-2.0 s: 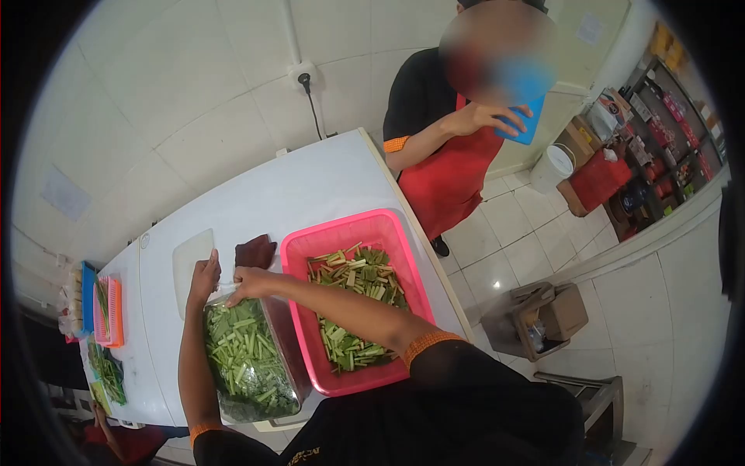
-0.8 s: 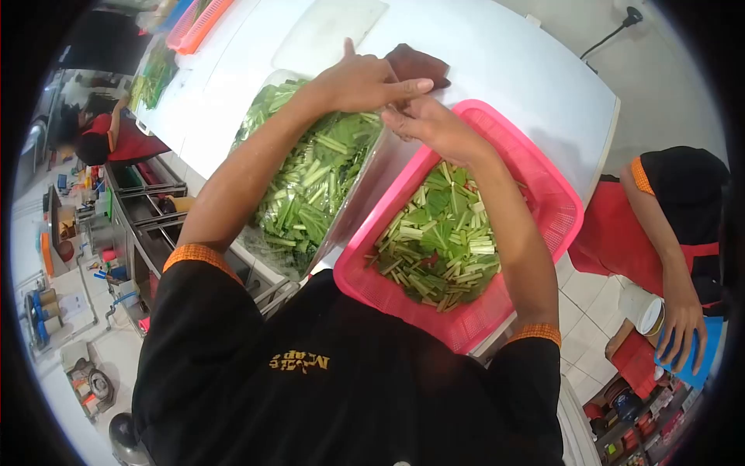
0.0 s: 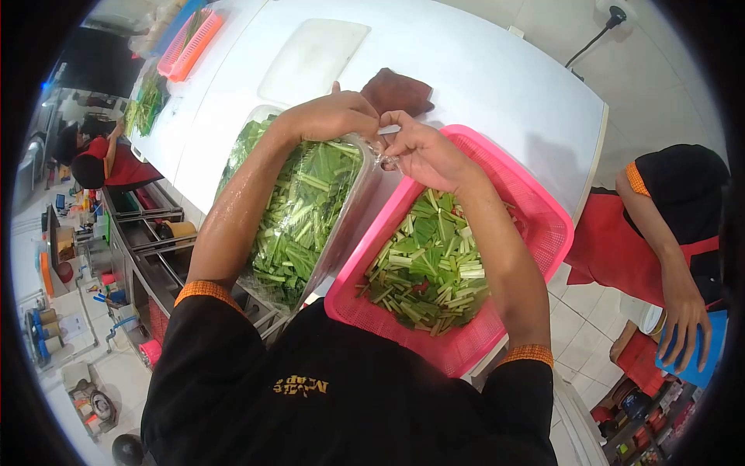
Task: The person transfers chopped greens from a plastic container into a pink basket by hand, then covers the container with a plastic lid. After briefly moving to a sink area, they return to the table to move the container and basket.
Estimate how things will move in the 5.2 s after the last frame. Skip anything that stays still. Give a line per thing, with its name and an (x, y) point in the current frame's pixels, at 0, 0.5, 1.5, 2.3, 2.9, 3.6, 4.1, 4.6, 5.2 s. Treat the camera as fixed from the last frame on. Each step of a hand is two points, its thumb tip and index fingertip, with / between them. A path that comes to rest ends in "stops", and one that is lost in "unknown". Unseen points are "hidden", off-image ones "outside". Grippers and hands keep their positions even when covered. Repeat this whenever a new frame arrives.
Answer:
clear plastic container of chopped greens: (298, 210) (298, 211) (285, 216) (285, 216) (286, 214) (283, 216) (286, 216) (300, 213) (285, 222)
clear plastic wrap: (294, 212) (293, 213) (291, 224) (294, 225) (292, 225) (288, 228) (288, 223) (295, 222) (289, 225)
left hand: (377, 133)/(367, 138) (367, 135)/(351, 139) (382, 136)/(360, 143) (390, 122)/(355, 136) (391, 126)/(354, 139) (391, 129)/(364, 143) (394, 131)/(390, 123) (393, 116)/(368, 129) (394, 140)/(360, 145)
right hand: (391, 148)/(376, 125) (379, 145)/(370, 129) (359, 150)/(351, 146) (371, 149)/(388, 154) (366, 155)/(383, 164) (362, 154)/(386, 174) (361, 161)/(376, 174) (355, 145)/(372, 158) (440, 311)/(458, 284)

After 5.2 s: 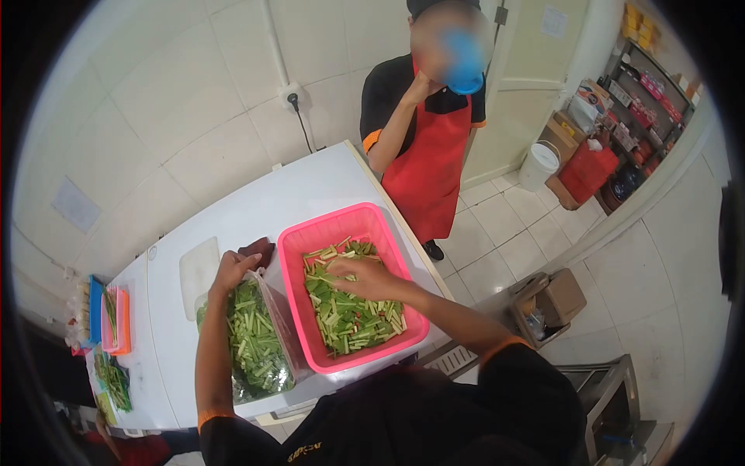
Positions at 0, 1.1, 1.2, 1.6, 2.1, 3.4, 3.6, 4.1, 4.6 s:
clear plastic container of chopped greens: (254, 338) (254, 338) (254, 338) (254, 338) (254, 338) (254, 338) (254, 338) (245, 344) (238, 348)
clear plastic wrap: (251, 338) (238, 343) (236, 349) (239, 360) (233, 357) stops
left hand: (257, 256)/(250, 274) (222, 340)/(212, 342) (215, 354)/(209, 353) (211, 365)/(208, 356) (238, 294)/(226, 283) (234, 307)/(213, 284) (194, 370)/(171, 369) (226, 391)/(222, 388) (196, 374)/(197, 365)
right hand: (335, 285)/(331, 271) (466, 331)/(467, 333) (465, 321)/(466, 323) (476, 343)/(476, 344) (467, 328)/(464, 328) (439, 270)/(438, 261) (355, 292)/(347, 271) (248, 313)/(239, 296) (258, 344)/(249, 330)

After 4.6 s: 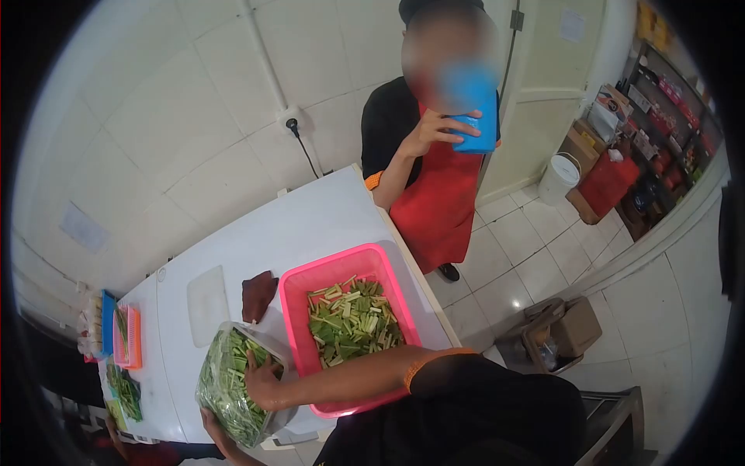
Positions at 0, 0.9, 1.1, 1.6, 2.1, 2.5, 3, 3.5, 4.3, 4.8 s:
clear plastic container of chopped greens: (242, 382) (240, 384) (239, 386) (240, 386) (251, 391) (263, 382) (265, 371) stops
pink plastic basket: (350, 326) (350, 326) (350, 326) (350, 326) (350, 326) (350, 326) (350, 326) (383, 326) stops
handful of chopped greens: hidden hidden hidden hidden hidden hidden (268, 339) (246, 337) hidden hidden
left hand: (202, 406)/(203, 396) (202, 401)/(205, 401) (188, 400)/(200, 391) (196, 392)/(203, 391) (202, 402)/(204, 404) (206, 406)/(207, 405) (213, 395)/(212, 394) (392, 403)/(382, 377) (368, 414)/(362, 390) (213, 373)/(206, 368)
right hand: (260, 385)/(251, 369) (270, 385)/(270, 382) (258, 369)/(243, 364) (265, 388)/(235, 365) (279, 371)/(249, 368) (277, 353)/(259, 357) (272, 345)/(257, 342) (252, 334)/(243, 330) (386, 331)/(356, 313) (308, 356)/(288, 333)

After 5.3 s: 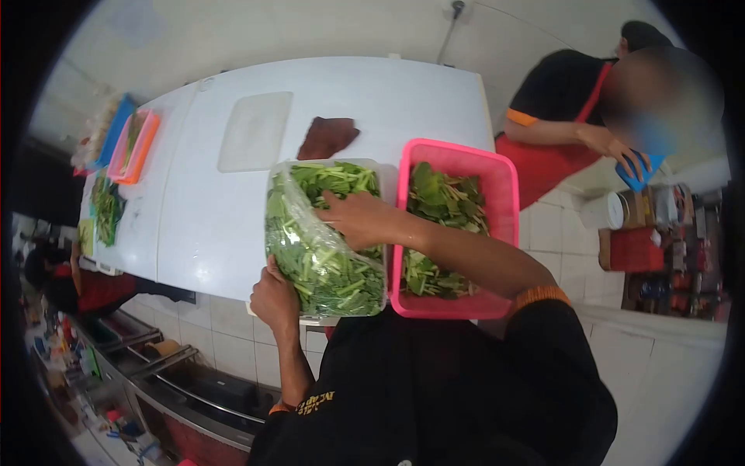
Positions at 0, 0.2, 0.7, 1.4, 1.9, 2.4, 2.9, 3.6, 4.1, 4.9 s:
clear plastic container of chopped greens: (327, 242) (324, 239) (333, 237) (338, 237) (338, 237) (340, 235) (340, 237) (341, 237) (364, 239) (357, 248)
clear plastic wrap: (305, 256) (305, 256) (305, 256) (305, 256) (305, 256) (305, 256) (305, 256) (305, 256) (335, 256) (332, 270)
left hand: (272, 260)/(275, 280) (269, 260)/(272, 276) (271, 252)/(259, 256) (388, 191)/(367, 206) (349, 202)/(348, 193) (281, 237)/(279, 241) (276, 235)/(271, 252) (276, 242)/(264, 242) (391, 230)/(369, 191) (402, 145)/(400, 173)
right hand: (348, 247)/(309, 213) (337, 231)/(311, 208) (359, 195)/(354, 176) (454, 252)/(454, 236) (474, 212)/(473, 206) (366, 273)/(327, 203) (362, 245)/(334, 211) (367, 280)/(335, 232) (355, 260)/(331, 234) (357, 217)/(350, 215)

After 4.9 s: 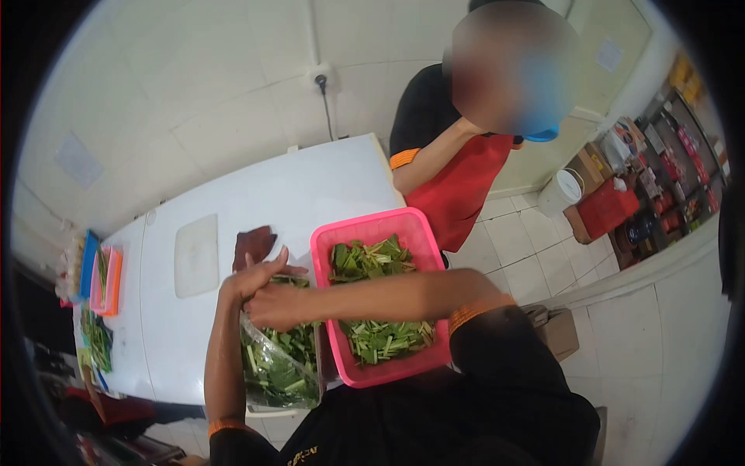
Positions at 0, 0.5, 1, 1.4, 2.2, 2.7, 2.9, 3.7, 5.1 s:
clear plastic container of chopped greens: (281, 344) (260, 346) (270, 339) (273, 338) (273, 338) (267, 343) (266, 341) (272, 349) (262, 347)
handful of chopped greens: hidden (273, 312) (356, 284) hidden hidden hidden hidden hidden hidden
left hand: (284, 249)/(302, 268) (231, 305)/(239, 280) (234, 308)/(249, 266) (293, 292)/(282, 272) (227, 368)/(206, 351) (218, 362)/(228, 379) (216, 364)/(224, 375) (220, 375)/(228, 385) (219, 374)/(229, 394)
right hand: (274, 318)/(268, 318) (276, 299)/(264, 311) (378, 293)/(357, 292) (413, 310)/(376, 303) (292, 328)/(255, 303) (274, 331)/(267, 328) (269, 331)/(263, 327) (306, 283)/(290, 270) (503, 273)/(501, 256)

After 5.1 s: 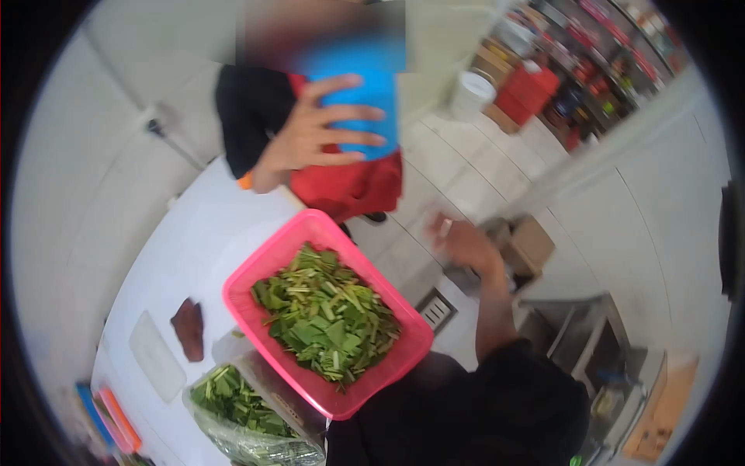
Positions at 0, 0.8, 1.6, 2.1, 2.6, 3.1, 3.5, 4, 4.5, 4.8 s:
clear plastic container of chopped greens: (250, 417) (255, 421) (260, 415) (252, 414) (255, 419) (253, 426) (253, 433) (257, 460) (248, 463) (242, 465)
handful of chopped greens: hidden hidden hidden hidden hidden (221, 428) (213, 423) (217, 425) (223, 426) (282, 366)
left hand: (234, 464)/outside (233, 463)/outside (232, 462)/(248, 464) (232, 464)/(246, 465) (233, 465)/outside outside outside (239, 448)/(204, 446) unknown
right hand: (435, 241)/(425, 221) (242, 415)/(219, 408) (246, 424)/(209, 422) (279, 441)/(226, 436) (267, 429)/(231, 441) (243, 428)/(229, 436) (233, 420)/(223, 429) (228, 430)/(211, 428) (233, 430)/(213, 423) (308, 375)/(277, 369)

